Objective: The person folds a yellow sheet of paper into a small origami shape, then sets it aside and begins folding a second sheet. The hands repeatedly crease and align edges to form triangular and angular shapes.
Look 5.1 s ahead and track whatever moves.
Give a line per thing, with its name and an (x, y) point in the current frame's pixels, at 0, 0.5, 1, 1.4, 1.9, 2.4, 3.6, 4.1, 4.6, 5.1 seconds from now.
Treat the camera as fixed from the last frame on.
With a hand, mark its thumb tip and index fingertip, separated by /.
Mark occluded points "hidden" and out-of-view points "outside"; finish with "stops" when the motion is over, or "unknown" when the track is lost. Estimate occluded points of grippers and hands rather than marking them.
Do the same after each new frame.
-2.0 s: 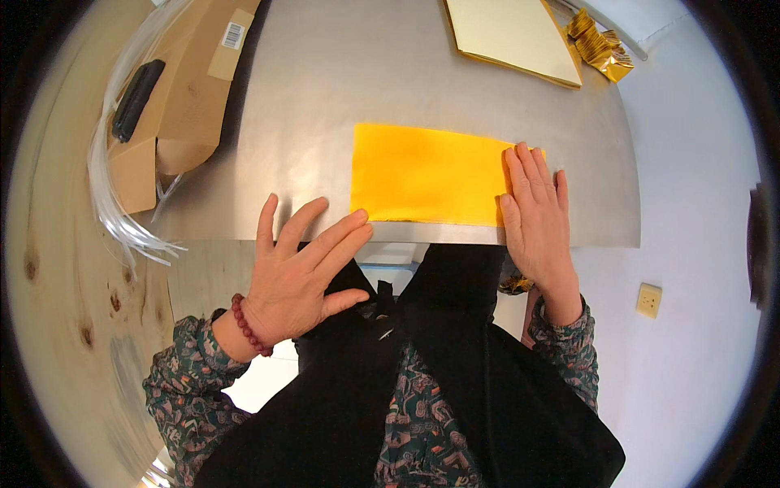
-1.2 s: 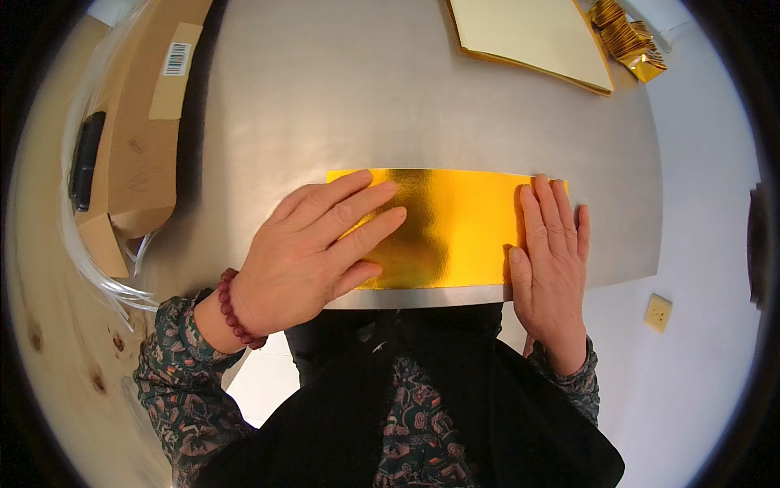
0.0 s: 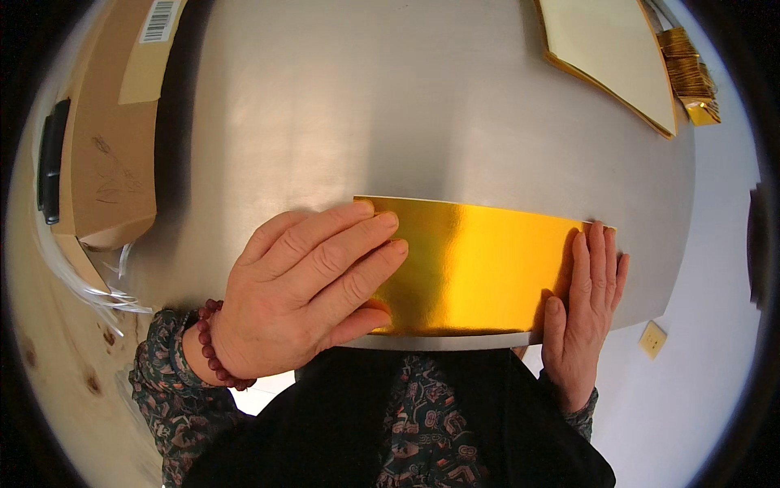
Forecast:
shiny gold foil paper sheet: (494, 268) (494, 268) (494, 268) (494, 268) (525, 295) (535, 309) (461, 156) (478, 193) (518, 217) (476, 239)
left hand: (380, 315)/(393, 246) (388, 318)/(400, 248) (383, 311)/(382, 249) (406, 313)/(405, 250) (417, 340)/(437, 272) (402, 291)/(403, 263) (243, 236)/(239, 239) (432, 267)/(446, 261) (434, 259)/(461, 235) (457, 312)/(458, 304)

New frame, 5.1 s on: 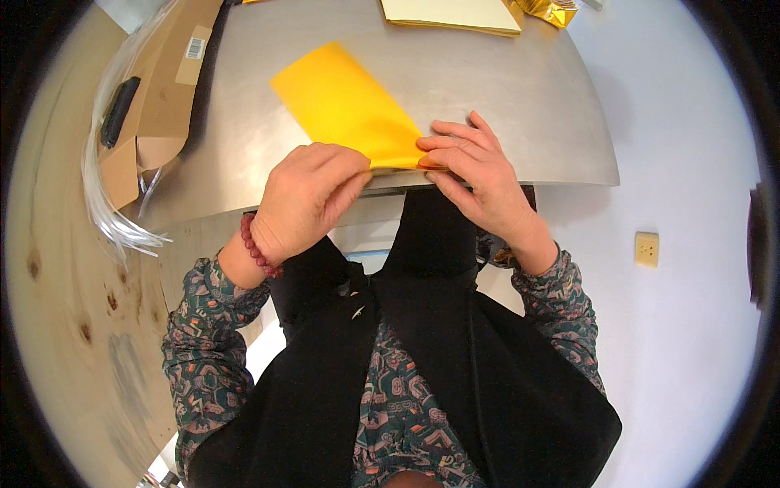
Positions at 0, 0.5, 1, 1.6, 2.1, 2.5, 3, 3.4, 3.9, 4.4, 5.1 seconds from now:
shiny gold foil paper sheet: (347, 112) (356, 98) (357, 134) (348, 139) (357, 140) (356, 134) (351, 137) (347, 136) (342, 128) stops
left hand: (364, 176)/(360, 166) (381, 109)/(372, 111) (398, 165)/(390, 154) (381, 161)/(370, 160) (378, 166)/(368, 160) (368, 152)/(359, 146) (365, 158)/(356, 155) (364, 157)/(354, 155) (363, 150)/(352, 145) (362, 144)/(351, 143) (362, 142)/(351, 141)
right hand: (430, 178)/(429, 162) (442, 156)/(447, 131) (441, 237)/(437, 196) (440, 242)/(436, 193) (432, 273)/(423, 206) (407, 266)/(407, 190) (402, 282)/(397, 209) (399, 280)/(395, 206) (413, 258)/(415, 182) (414, 256)/(413, 183) (415, 250)/(412, 179)

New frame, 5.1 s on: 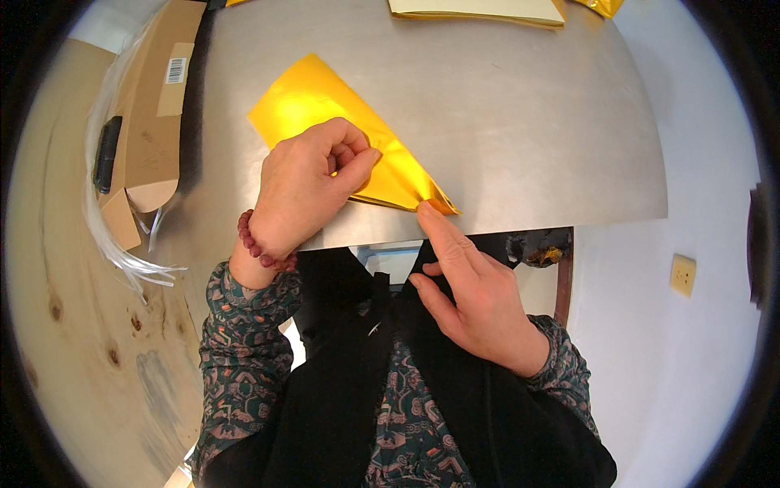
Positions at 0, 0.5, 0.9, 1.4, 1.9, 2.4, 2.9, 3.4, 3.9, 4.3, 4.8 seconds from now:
left hand: (370, 156)/(359, 153) (370, 176)/(391, 153) (385, 195)/(388, 161) (385, 197)/(390, 163) (384, 196)/(387, 163) (389, 193)/(389, 164) (397, 194)/(394, 168) (396, 192)/(396, 163) (394, 202)/(397, 167) (400, 213)/(405, 173) (397, 213)/(401, 171)
right hand: (425, 280)/(422, 210) (419, 280)/(421, 207) (417, 282)/(420, 204) (434, 272)/(430, 205) (462, 268)/(448, 214) (453, 214)/(425, 173) (408, 242)/(403, 153) (395, 225)/(400, 131) (429, 212)/(419, 156) (442, 215)/(431, 164) (446, 212)/(430, 166)

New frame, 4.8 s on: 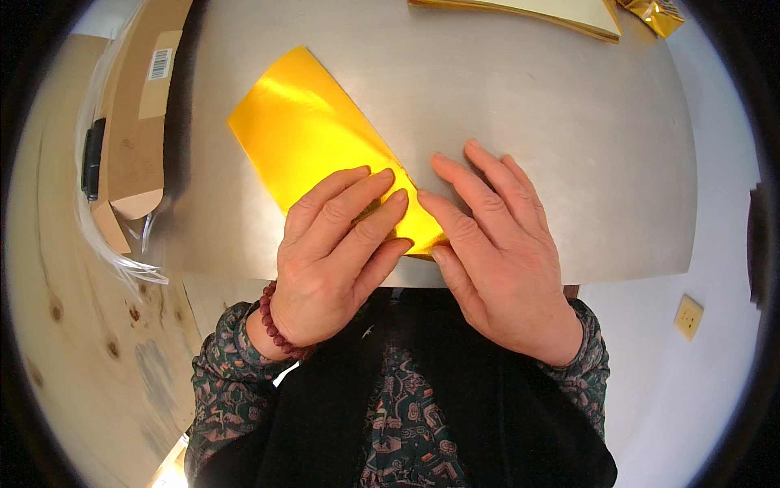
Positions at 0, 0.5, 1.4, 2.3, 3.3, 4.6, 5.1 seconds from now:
shiny gold foil paper sheet: (331, 156) (336, 160) (330, 155) (324, 149) (335, 139) stops
left hand: (392, 240)/(399, 200) (389, 235)/(396, 194) (397, 225)/(397, 187) (387, 224)/(379, 188) (403, 292)/(404, 233) (392, 275)/(401, 231) (333, 246)/(307, 193)
right hand: (446, 249)/(433, 198) (464, 248)/(445, 198) (476, 294)/(457, 243) (405, 272)/(394, 156) (415, 243)/(392, 149) (424, 221)/(399, 147) (428, 219)/(403, 145)

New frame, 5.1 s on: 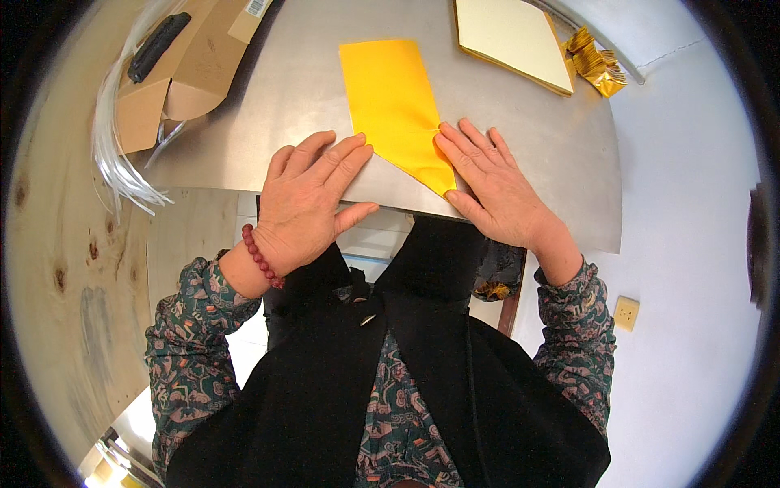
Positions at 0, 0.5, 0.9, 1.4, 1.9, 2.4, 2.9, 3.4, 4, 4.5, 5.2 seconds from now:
shiny gold foil paper sheet: (397, 112) (396, 121) (391, 123) (395, 133) (402, 145) (409, 145) (406, 146) (409, 139) (406, 133) (409, 124) (412, 126)
left hand: (365, 204)/(363, 149) (356, 183)/(354, 140) (337, 136)/(341, 105) (357, 141)/(368, 119) (378, 196)/(381, 152) (378, 215)/(411, 172) (374, 235)/(408, 182) (364, 148)/(374, 102) (386, 175)/(378, 115) (386, 185)/(377, 115) (317, 165)/(313, 117)
right hand: (449, 191)/(441, 136) (425, 203)/(430, 150) (365, 225)/(362, 163) (435, 222)/(433, 161) (439, 223)/(430, 188) (426, 242)/(423, 185) (439, 249)/(446, 191) (419, 236)/(427, 176) (385, 141)/(388, 104) (377, 141)/(378, 99) (390, 132)/(392, 86)

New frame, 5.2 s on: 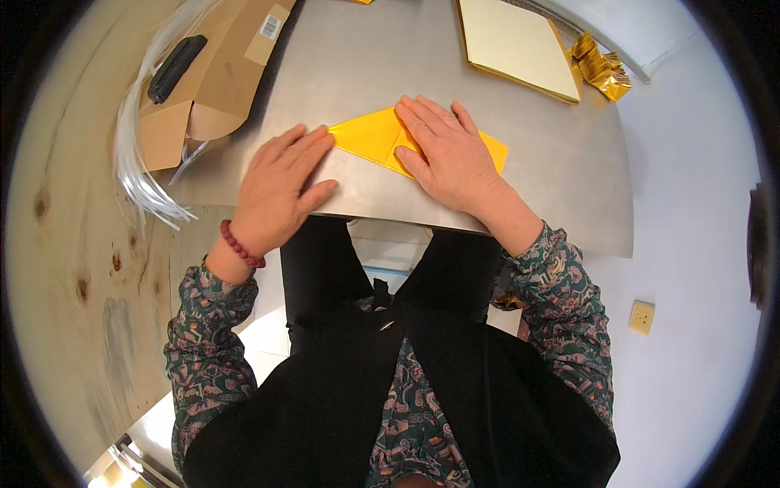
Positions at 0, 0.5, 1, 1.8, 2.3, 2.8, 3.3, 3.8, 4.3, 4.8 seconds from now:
shiny gold foil paper sheet: (423, 144) (418, 144) (417, 148) (416, 161) (427, 166) (427, 154) stops
left hand: (332, 184)/(328, 138) (385, 144)/(392, 108) (376, 151)/(380, 113) (381, 161)/(397, 126) (409, 217)/(423, 184) (416, 192)/(411, 183) (413, 185)/(403, 179) (411, 185)/(402, 176) stops
right hand: (402, 151)/(402, 105) (398, 153)/(402, 106) (382, 206)/(400, 139) (439, 229)/(467, 161) (473, 230)/(466, 198) (484, 198)/(488, 171) (487, 226)/(491, 188) (474, 241)/(490, 192) (474, 237)/(489, 186) (472, 236)/(487, 186)

